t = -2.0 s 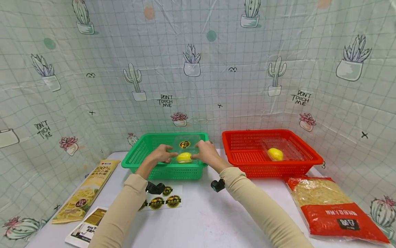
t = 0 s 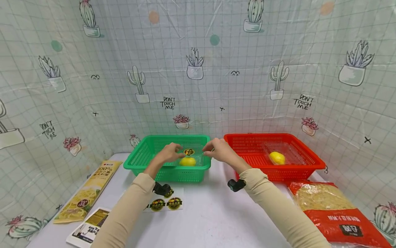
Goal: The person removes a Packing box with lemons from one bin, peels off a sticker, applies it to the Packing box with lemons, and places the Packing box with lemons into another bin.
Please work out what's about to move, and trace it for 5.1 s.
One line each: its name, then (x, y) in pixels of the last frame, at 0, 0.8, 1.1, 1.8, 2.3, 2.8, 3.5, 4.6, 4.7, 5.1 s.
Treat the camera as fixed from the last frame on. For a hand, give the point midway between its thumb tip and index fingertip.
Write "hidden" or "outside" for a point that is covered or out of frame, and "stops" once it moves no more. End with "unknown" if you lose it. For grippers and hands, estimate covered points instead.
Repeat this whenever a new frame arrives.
clear plastic box with lemon: (282, 154) (282, 154) (282, 154) (280, 154) (271, 154) (261, 155) (259, 155) (259, 152) (258, 150) (259, 149)
left hand: (186, 151) (227, 153) (238, 155) (254, 158) (254, 158) (254, 158) (254, 161) (254, 153) (254, 150) (250, 141)
right hand: (205, 152) (261, 151) (278, 153) (288, 155) (279, 157) (270, 158) (267, 158) (267, 150) (267, 148) (267, 143)

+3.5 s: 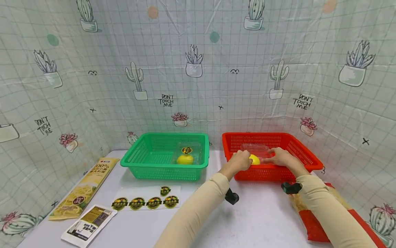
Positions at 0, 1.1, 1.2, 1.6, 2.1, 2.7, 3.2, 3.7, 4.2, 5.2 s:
clear plastic box with lemon: (257, 155) (256, 152) (256, 150) (257, 148) (252, 148) (240, 153) (228, 162) (216, 176) (216, 191) (211, 198)
left hand: (251, 160) (252, 152) (252, 150) (248, 141) (242, 137) (224, 143) (205, 148) (197, 159) (197, 169) (196, 177)
right hand: (265, 157) (265, 149) (265, 148) (265, 143) (260, 140) (254, 138) (245, 148) (236, 164) (235, 176) (231, 187)

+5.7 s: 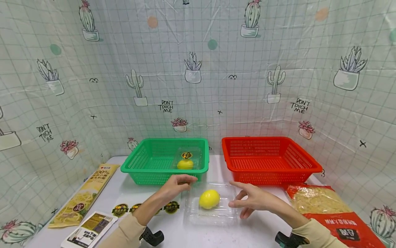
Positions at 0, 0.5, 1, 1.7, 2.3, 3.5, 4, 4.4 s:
round black and gold sticker: (166, 197) (166, 197) (166, 197) (166, 197) (166, 197) (180, 183) (199, 182) (210, 185)
left hand: (196, 182) (188, 181) (171, 187) (166, 195) (165, 193) (182, 181) (200, 180) (211, 183)
right hand: (230, 192) (230, 192) (230, 192) (230, 192) (230, 192) (230, 192) (218, 184) (212, 183)

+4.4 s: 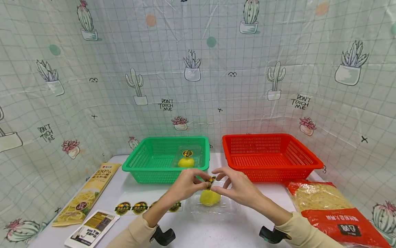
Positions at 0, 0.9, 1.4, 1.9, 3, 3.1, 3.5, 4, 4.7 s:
round black and gold sticker: (210, 183) (213, 185) (212, 190) (212, 191) (212, 191) (212, 191) (212, 191) (212, 191) (214, 194)
right hand: (213, 181) (218, 185) (217, 190) (217, 191) (216, 190) (216, 190) (217, 191) (220, 182) (223, 185)

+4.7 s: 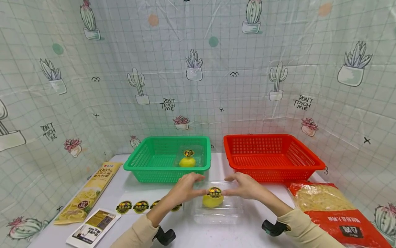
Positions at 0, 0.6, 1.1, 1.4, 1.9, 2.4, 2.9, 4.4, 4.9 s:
left hand: (209, 184) (211, 185) (211, 185) (211, 186) (213, 186) (213, 185) (212, 185) (199, 183) (199, 184)
right hand: (224, 185) (224, 185) (222, 186) (222, 187) (221, 187) (219, 186) (221, 187) (231, 188) (234, 199)

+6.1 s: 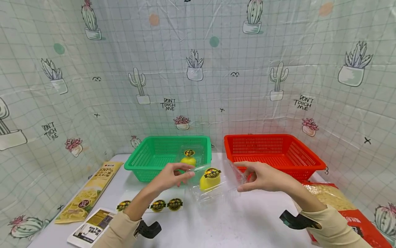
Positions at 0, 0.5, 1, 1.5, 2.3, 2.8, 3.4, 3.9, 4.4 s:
clear plastic box with lemon: (214, 181) (205, 168) (193, 156) (183, 153) (162, 152) (159, 155) (158, 158) (160, 159) hidden
round black and gold sticker: (212, 173) (203, 158) (190, 145) (178, 145) (160, 143) (158, 149) (158, 153) (159, 155) hidden
left hand: (196, 171) (186, 159) (178, 151) (170, 149) (155, 147) (152, 153) (153, 156) (154, 157) unknown
right hand: (236, 176) (229, 158) (216, 139) (201, 139) (175, 151) (170, 156) (170, 159) (171, 160) unknown

